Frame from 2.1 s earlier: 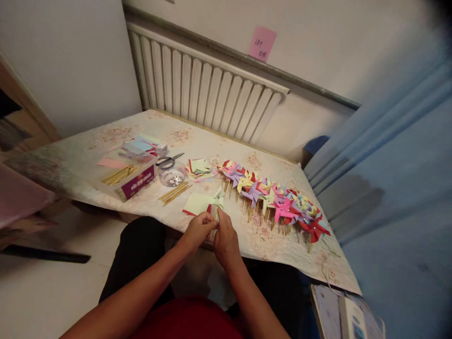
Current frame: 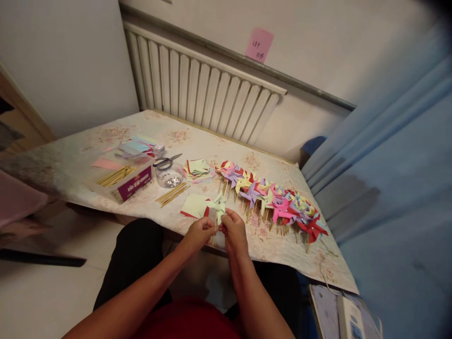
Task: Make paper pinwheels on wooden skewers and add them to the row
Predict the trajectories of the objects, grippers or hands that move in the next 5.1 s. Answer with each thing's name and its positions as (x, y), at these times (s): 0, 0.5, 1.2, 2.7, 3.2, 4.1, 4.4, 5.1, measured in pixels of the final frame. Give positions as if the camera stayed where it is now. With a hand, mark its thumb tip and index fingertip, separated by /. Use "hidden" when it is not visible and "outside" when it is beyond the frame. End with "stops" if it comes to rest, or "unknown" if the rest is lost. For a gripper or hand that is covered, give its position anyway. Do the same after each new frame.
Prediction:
right hand: (222, 216)/(223, 211) (220, 214)/(220, 216) (221, 217)/(221, 221) (217, 217)/(218, 218) (219, 217)/(219, 221) (220, 216)/(222, 221) (222, 216)/(222, 213) (222, 217)/(221, 209)

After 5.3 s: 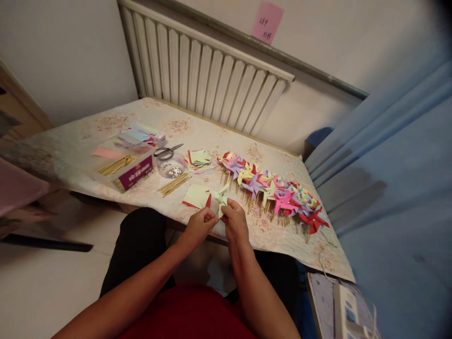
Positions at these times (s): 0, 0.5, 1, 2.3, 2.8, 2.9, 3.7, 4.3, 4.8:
pale green paper pinwheel on a wooden skewer: (220, 202) (219, 202) (215, 196) (214, 196) (212, 195) (212, 196) (210, 197) stops
left hand: (219, 219)/(213, 221) (219, 219)/(213, 221) (217, 216)/(211, 218) (214, 206)/(212, 215) (215, 210)/(210, 217) (215, 210)/(210, 217) (211, 212)/(207, 218) (212, 215)/(207, 221) (211, 216)/(205, 222)
right hand: (222, 208)/(220, 200) (220, 207)/(220, 203) (215, 222)/(214, 223) (211, 226)/(212, 228) (210, 228)/(211, 228) (209, 228)/(210, 228) (216, 221)/(215, 226) (223, 220)/(223, 224) (226, 221)/(226, 225)

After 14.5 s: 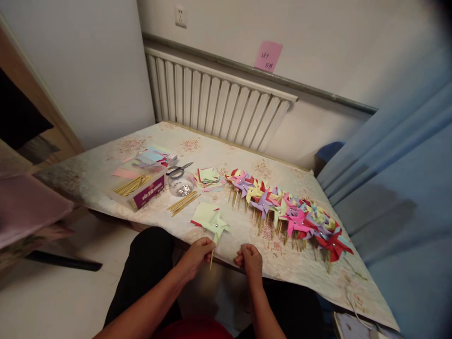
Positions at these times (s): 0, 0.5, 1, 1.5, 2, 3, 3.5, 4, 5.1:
pale green paper pinwheel on a wooden skewer: (217, 228) (217, 227) (216, 227) (216, 228) (216, 227) (220, 221) (233, 198) (229, 193) (226, 191)
left hand: (217, 243)/(211, 250) (217, 243)/(211, 249) (217, 243)/(211, 249) (217, 243)/(211, 249) (216, 244)/(211, 249) (220, 237)/(215, 241) (229, 211)/(226, 214) (225, 204)/(223, 207) (223, 203)/(222, 206)
right hand: (241, 244)/(241, 250) (241, 244)/(242, 250) (242, 245)/(241, 249) (242, 244)/(241, 249) (242, 244)/(241, 249) (241, 243)/(240, 251) (240, 242)/(240, 251) (239, 242)/(241, 250) (226, 220)/(227, 226)

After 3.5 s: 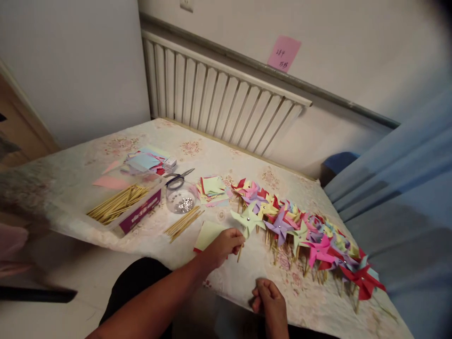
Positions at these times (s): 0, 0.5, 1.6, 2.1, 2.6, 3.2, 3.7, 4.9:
pale green paper pinwheel on a wooden skewer: (249, 221) (244, 215) (239, 211) (243, 216) (243, 219) (242, 217) (240, 216) (239, 215)
left hand: (246, 239)/(242, 242) (240, 230)/(236, 233) (238, 227)/(234, 230) (239, 230)/(235, 231) (239, 233)/(237, 233) (239, 228)/(237, 230) stops
right hand: (257, 279)/(256, 288) (256, 279)/(256, 286) (238, 247)/(239, 254) (234, 242)/(231, 245) (233, 242)/(232, 248) (234, 239)/(232, 243) stops

